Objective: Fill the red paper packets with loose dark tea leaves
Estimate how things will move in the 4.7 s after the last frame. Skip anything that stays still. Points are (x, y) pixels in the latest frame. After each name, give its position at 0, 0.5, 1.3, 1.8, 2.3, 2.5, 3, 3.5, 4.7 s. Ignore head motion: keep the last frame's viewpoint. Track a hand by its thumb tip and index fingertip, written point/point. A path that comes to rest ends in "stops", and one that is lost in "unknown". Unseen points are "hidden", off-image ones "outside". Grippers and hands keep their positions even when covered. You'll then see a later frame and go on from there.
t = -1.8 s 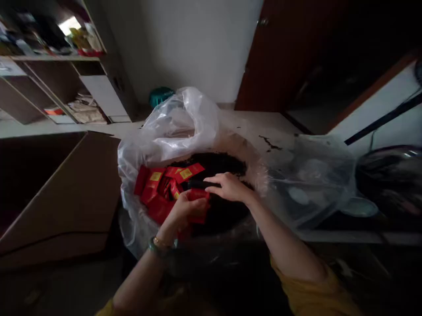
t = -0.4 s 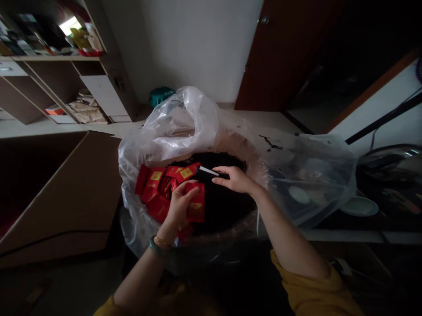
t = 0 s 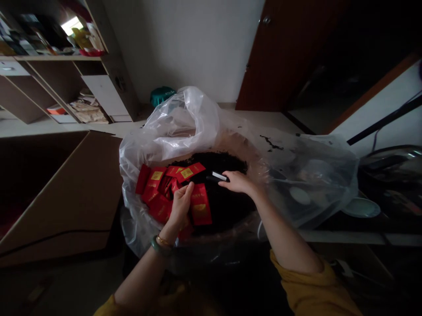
red packet with gold label: (200, 205) (206, 200) (189, 224) (181, 233) (181, 233) (181, 233) (171, 222) outside hidden
bunch of filled red packets: (166, 198) (166, 198) (166, 206) (164, 209) (168, 209) (169, 207) (133, 206) outside hidden
left hand: (195, 182)/(195, 195) (183, 184)/(183, 184) (176, 212)/(173, 195) (178, 218)/(178, 207) (173, 210)/(174, 208) (174, 209)/(174, 207) (159, 200)/(159, 200) outside (172, 198)/(159, 174)
right hand: (220, 184)/(221, 178) (204, 184)/(204, 185) (181, 209)/(178, 209) (177, 214)/(173, 194) (184, 203)/(182, 183) (186, 195)/(185, 178) (180, 188)/(181, 168) outside (179, 182)/(181, 165)

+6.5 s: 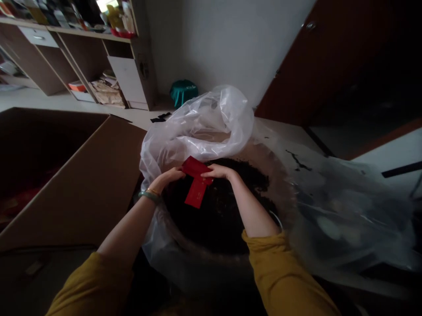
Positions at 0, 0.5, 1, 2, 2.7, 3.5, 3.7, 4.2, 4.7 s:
red paper packet: (196, 191) (232, 178) (210, 189) (195, 206) (196, 206) (210, 206) (215, 214) (211, 220) (209, 221)
red paper packet: (196, 168) (233, 164) (212, 170) (198, 174) (180, 182) hidden hidden hidden hidden
left hand: (185, 177)/(190, 174) (183, 179)/(189, 170) (182, 186)/(191, 175) (192, 195)/(184, 179) (192, 202)/(194, 202) (204, 207)/(198, 196) (208, 216)/(210, 207) (209, 216)/(213, 211) (206, 216)/(210, 211)
right hand: (201, 178)/(202, 177) (235, 168)/(234, 167) (216, 173)/(214, 175) (207, 185)/(204, 181) (205, 185)/(200, 172) (227, 212)/(222, 208) (226, 214)/(220, 207) (223, 216)/(229, 204) (218, 215)/(219, 210)

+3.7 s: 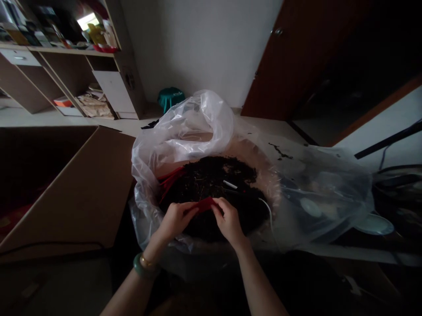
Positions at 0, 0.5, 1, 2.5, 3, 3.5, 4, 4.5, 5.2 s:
red paper packet: (204, 205) (201, 210) (199, 212) (193, 213) (195, 210) (177, 205) (168, 200) (169, 200) (185, 202)
left hand: (197, 208)/(199, 200) (199, 207)/(202, 204) (196, 208)/(200, 204) (186, 198)/(192, 199) (191, 217)/(196, 197) (179, 210)/(178, 196) (174, 205)/(168, 191) (175, 206)/(169, 191) (192, 206)/(188, 191)
right hand: (214, 204)/(208, 198) (211, 205)/(212, 193) (206, 205)/(206, 200) (205, 208)/(191, 213) (202, 203)/(187, 203) (209, 196)/(194, 195) (182, 221)/(173, 216) (185, 212)/(180, 210) (194, 198)/(190, 188)

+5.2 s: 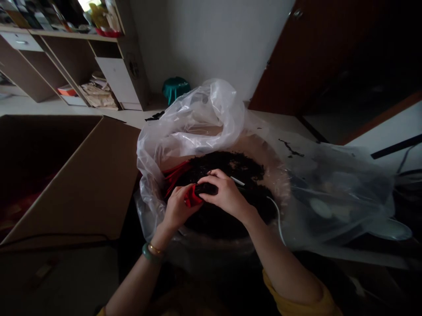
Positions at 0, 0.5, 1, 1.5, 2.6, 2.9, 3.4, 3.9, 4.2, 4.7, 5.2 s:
red paper packet: (191, 197) (195, 199) (196, 199) (195, 197) (185, 197) (181, 197) (192, 193) (193, 194) (192, 195) (191, 196) (203, 206)
left hand: (198, 201)/(195, 186) (199, 202)/(196, 187) (200, 201)/(197, 189) (199, 200)/(197, 188) (193, 199)/(186, 185) (188, 198)/(182, 184) (196, 197)/(193, 182) (198, 197)/(194, 183) (198, 199)/(194, 182) (200, 201)/(194, 182) (206, 204)/(209, 197)
right hand: (202, 193)/(198, 183) (205, 194)/(194, 183) (208, 196)/(202, 192) (207, 195)/(198, 180) (212, 197)/(203, 185) (205, 200)/(199, 196) (202, 192)/(195, 183) (205, 191)/(201, 190) (208, 192)/(204, 187) (208, 193)/(206, 185) (206, 191)/(209, 192)

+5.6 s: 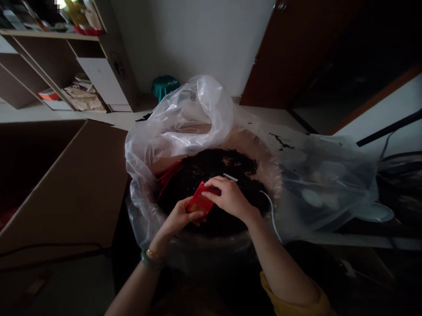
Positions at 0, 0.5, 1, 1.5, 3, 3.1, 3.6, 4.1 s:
black handheld heat sealer: (233, 180) (233, 180) (234, 180) (234, 180) (210, 193) stops
left hand: (207, 213)/(205, 203) (209, 209)/(204, 199) (214, 211)/(209, 201) (211, 207)/(208, 199) (215, 211)/(208, 207) (215, 212)/(208, 207) (213, 212)/(208, 207) (209, 201)/(206, 201)
right hand: (203, 192)/(203, 191) (202, 195)/(206, 198) (218, 183)/(217, 176) (234, 189)/(231, 177) (211, 199)/(206, 189) stops

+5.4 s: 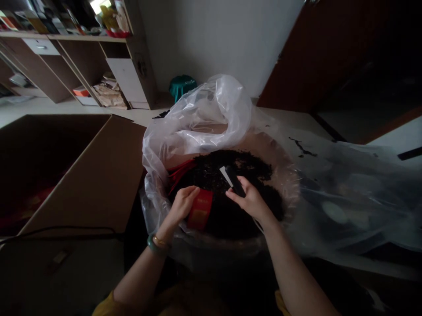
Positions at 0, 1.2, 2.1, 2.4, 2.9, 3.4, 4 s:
black handheld heat sealer: (233, 181) (248, 181) stops
red paper packet: (181, 172) (200, 170) (214, 188) (215, 189) (215, 189) (216, 187) (221, 184)
left hand: (201, 188)/(199, 200) (194, 169)/(183, 158) (214, 182)/(215, 184) (215, 182)/(216, 183) (215, 183)/(216, 184) (213, 185)/(214, 182) (214, 180)/(213, 176)
right hand: (226, 191)/(228, 180) (225, 184)/(224, 179) (226, 182)/(223, 168) (227, 182)/(226, 168) (227, 182)/(222, 173) (225, 181)/(225, 188) (222, 184)/(221, 184)

